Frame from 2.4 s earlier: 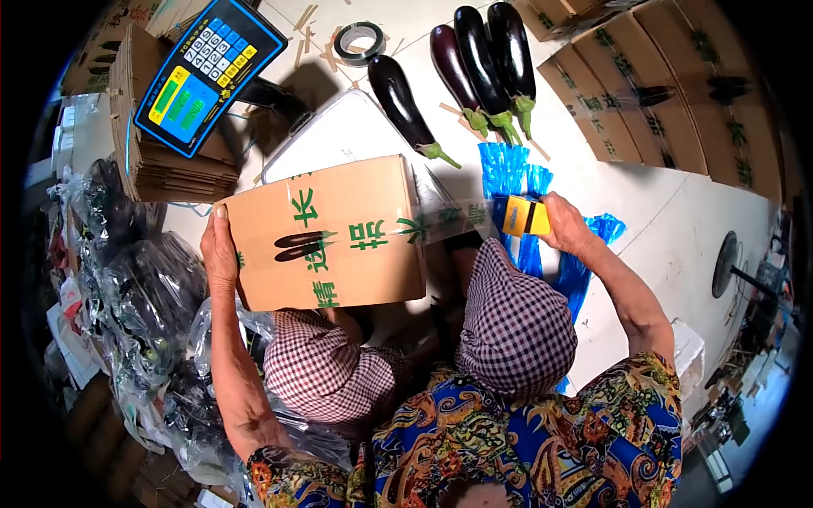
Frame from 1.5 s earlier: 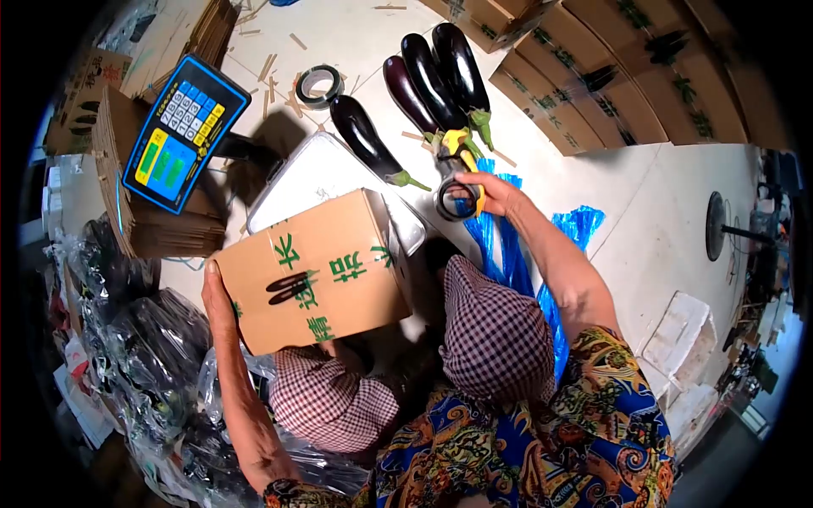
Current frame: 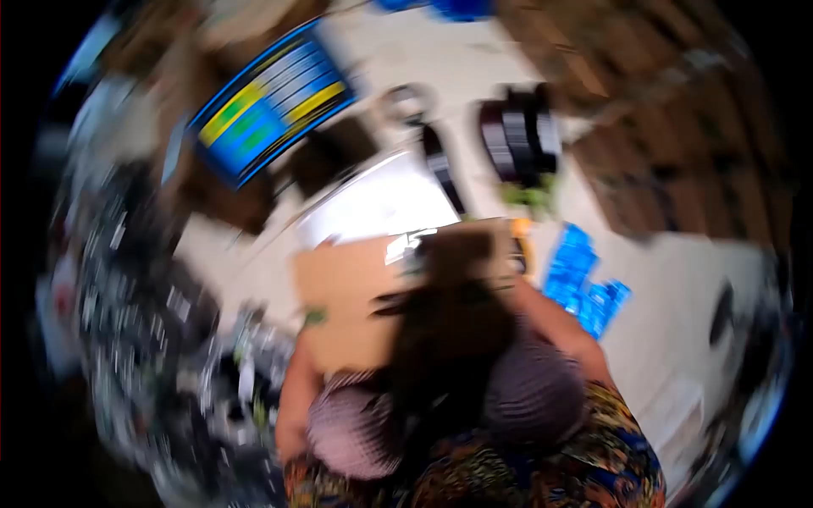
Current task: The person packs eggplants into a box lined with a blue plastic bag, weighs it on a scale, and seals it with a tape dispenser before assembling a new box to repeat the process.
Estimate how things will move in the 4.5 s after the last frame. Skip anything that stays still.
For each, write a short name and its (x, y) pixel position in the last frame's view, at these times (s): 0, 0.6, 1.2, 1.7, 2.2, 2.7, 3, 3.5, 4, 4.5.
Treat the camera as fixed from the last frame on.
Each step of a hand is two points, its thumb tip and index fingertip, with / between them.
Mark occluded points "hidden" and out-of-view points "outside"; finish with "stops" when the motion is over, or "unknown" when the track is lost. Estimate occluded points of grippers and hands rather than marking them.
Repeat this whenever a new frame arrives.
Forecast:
sealed cardboard box with green print: (404, 298) (436, 269) (521, 271) (663, 370) (652, 403) (657, 391) (657, 387) (681, 344) (734, 178) hidden
left hand: (300, 268)/(320, 254) (313, 279)/(318, 262) (391, 217)/(408, 203) (729, 336)/(712, 315) (701, 365)/(681, 364) (642, 399)/(641, 382) (664, 359)/(660, 341) (533, 302)/(527, 295) (583, 313)/(576, 305) (542, 366)/(531, 344)
right hand: (491, 216)/(466, 221) (521, 222)/(498, 230) (643, 265)/(605, 249) (667, 414)/(664, 398) (632, 433)/(636, 419) (629, 421)/(622, 413) (638, 427)/(626, 426) (663, 375)/(661, 371) (680, 222)/(688, 219) (586, 285)/(578, 282)

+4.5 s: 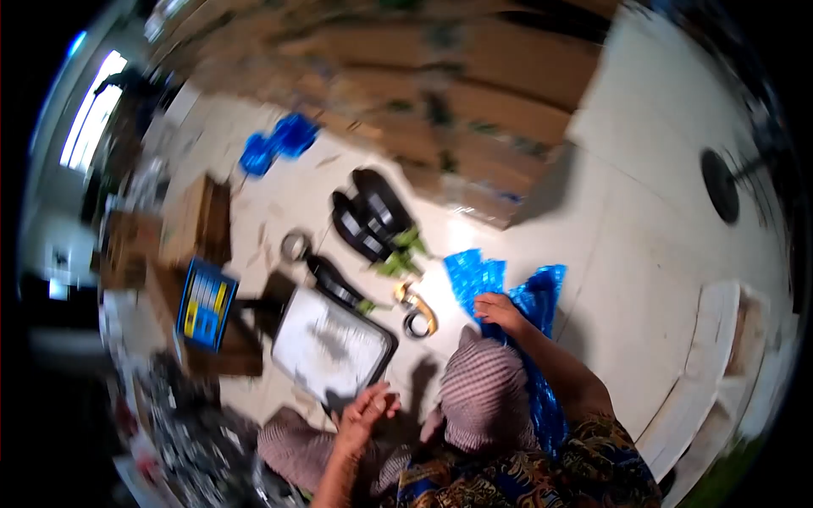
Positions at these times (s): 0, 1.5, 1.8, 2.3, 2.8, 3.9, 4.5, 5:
foldable brown cardboard box: hidden (181, 359) (176, 365) (133, 361) (120, 409) (258, 417) (250, 416) (269, 400)
left hand: (384, 401)/(386, 386) (179, 362)/(185, 359) (173, 373)/(172, 368) (154, 392)/(152, 391) (158, 481)/(148, 473) (190, 376)/(196, 357) (200, 409)/(191, 385) (229, 425)/(232, 409)
right hand: (477, 303)/(473, 302) (289, 410)/(292, 393) (294, 404)/(300, 387) (307, 392)/(306, 376) (202, 415)/(156, 417) (261, 442)/(259, 411) (263, 376)/(277, 364) (275, 386)/(243, 386)

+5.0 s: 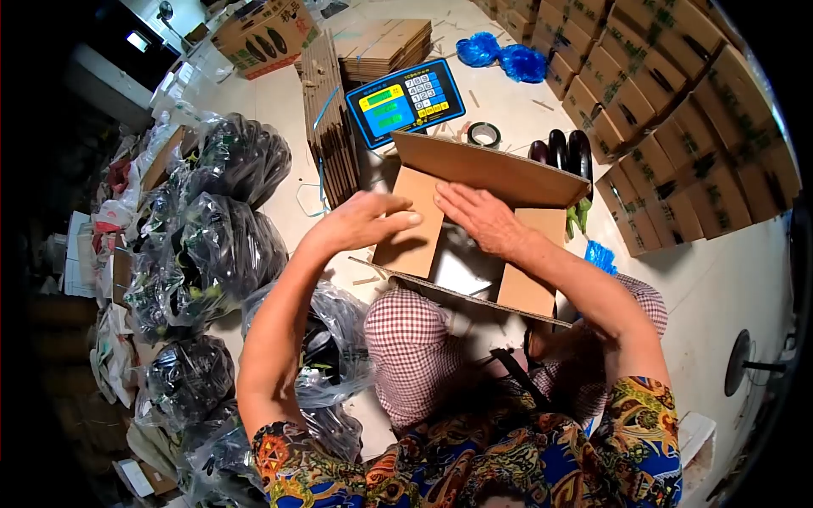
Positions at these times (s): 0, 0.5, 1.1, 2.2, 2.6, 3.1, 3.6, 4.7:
foldable brown cardboard box: (480, 229) (483, 230) (477, 245) (471, 221) (466, 221) (461, 221) (466, 222) (475, 236)
left hand: (415, 219)/(405, 207) (411, 184)/(384, 156) (378, 177)/(386, 178) (411, 173)/(403, 168) (409, 177)/(403, 171) (357, 174)/(378, 165) (391, 179)/(383, 169) (420, 183)/(401, 172)
right hand: (469, 223)/(439, 197) (476, 228)/(455, 208) (494, 274)/(506, 222) (551, 213)/(568, 182) (502, 193)/(528, 155) (501, 190)/(526, 155) (501, 199)/(525, 154) (559, 237)/(571, 225)

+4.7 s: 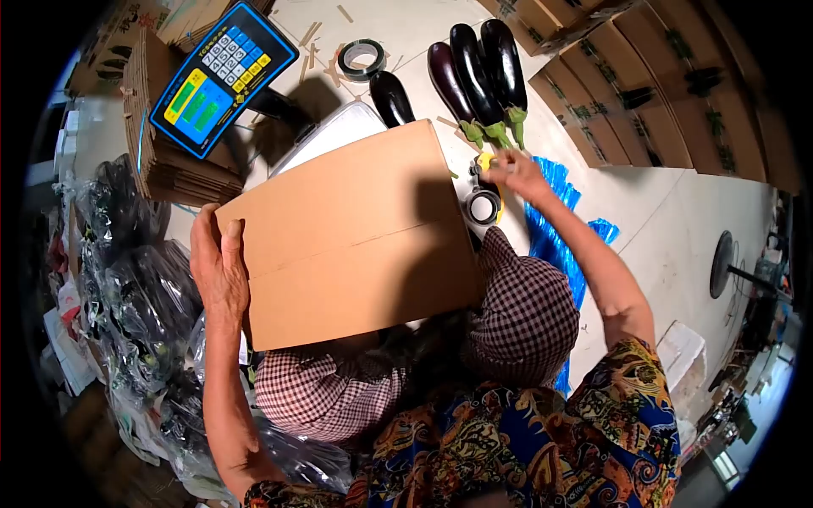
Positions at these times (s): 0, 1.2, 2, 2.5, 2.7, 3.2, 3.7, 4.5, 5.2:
yellow tape dispenser: (483, 190) (147, 428) (181, 328) (176, 337) (181, 332) (174, 342) (177, 340) (188, 320) (179, 330)
foldable brown cardboard box: (346, 239) (332, 240) (328, 265) (321, 267) (283, 296) (283, 296) (283, 296) (268, 290) (289, 277)
left hand: (233, 220)/(215, 206) (232, 223)/(214, 204) (229, 229)/(210, 213) (220, 230)/(201, 216) (175, 289)/(188, 265) (193, 284)/(210, 281) (171, 296)/(181, 302) (270, 244)/(280, 252) (260, 209)/(276, 194)
right hand: (482, 177)/(499, 151) (291, 363)/(302, 185) (292, 294)/(237, 223) (290, 296)/(232, 231) (294, 298)/(244, 232) (283, 311)/(223, 240) (275, 328)/(229, 242) (275, 313)/(236, 245) (270, 308)/(231, 247)

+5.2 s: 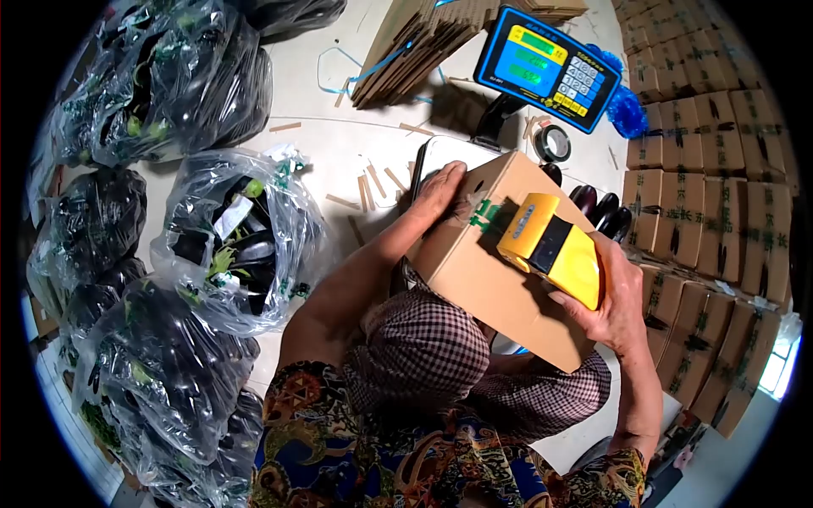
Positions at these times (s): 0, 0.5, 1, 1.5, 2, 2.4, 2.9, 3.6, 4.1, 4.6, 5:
yellow tape dispenser: (550, 250) (533, 248) (589, 322) (582, 323) (583, 334) (588, 351) (572, 355) (535, 307) (546, 318) stops
foldable brown cardboard box: (495, 260) (596, 317) (616, 319) (617, 315) (608, 315) (598, 317) (597, 315) (591, 292) (601, 293) (576, 306) (630, 334)
left hand: (458, 165)/(461, 164) (538, 181)/(527, 137) (535, 174)/(521, 130) (539, 173)/(524, 135) (536, 174)/(529, 143) (542, 173)/(530, 136) (544, 177)/(533, 141) (549, 168)/(529, 132) (552, 169)/(523, 149) (405, 123)/(406, 132) (531, 180)/(499, 153)
right hand: (553, 295)/(584, 239) (577, 310)/(606, 266) (613, 360)/(635, 331) (598, 359)/(625, 326) (610, 366)/(629, 340) (604, 379)/(626, 358) (584, 377)/(602, 359) (549, 315)/(564, 302) (573, 259)/(572, 245) (607, 273)/(596, 251) (526, 368)/(523, 363)

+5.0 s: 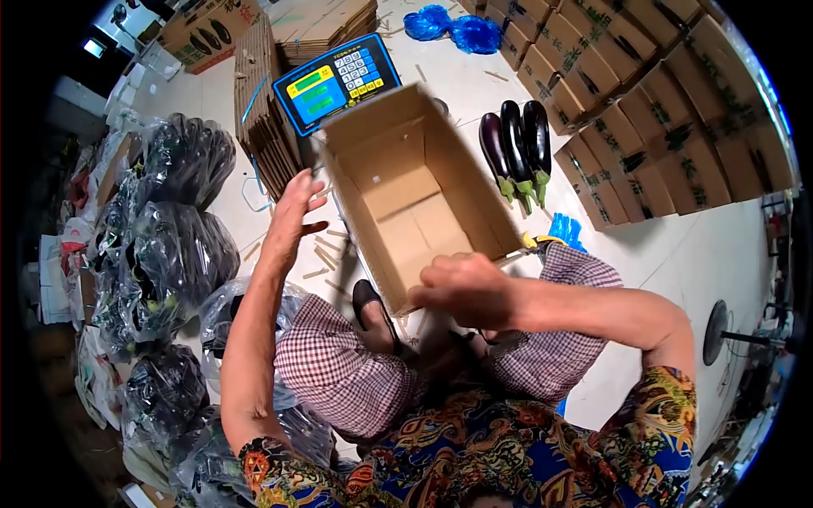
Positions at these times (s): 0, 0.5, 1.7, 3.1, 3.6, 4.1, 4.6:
foldable brown cardboard box: (417, 197) (391, 232) (451, 238) stops
blue plastic bag: hidden hidden hidden (564, 318) (656, 294) (680, 234) (542, 200)
left hand: (306, 177)/(311, 174) (341, 198)/(337, 189) (323, 230)/(325, 224) (371, 239)/(366, 228) (592, 330)/(591, 273) (585, 260)/(581, 255) (379, 269)/(384, 256)
right hand: (438, 299)/(422, 296) (434, 181)/(459, 186) (558, 216)/(563, 222) (583, 324)/(579, 318) (675, 285)/(672, 272) (730, 286)/(730, 257) (656, 215)/(639, 188)

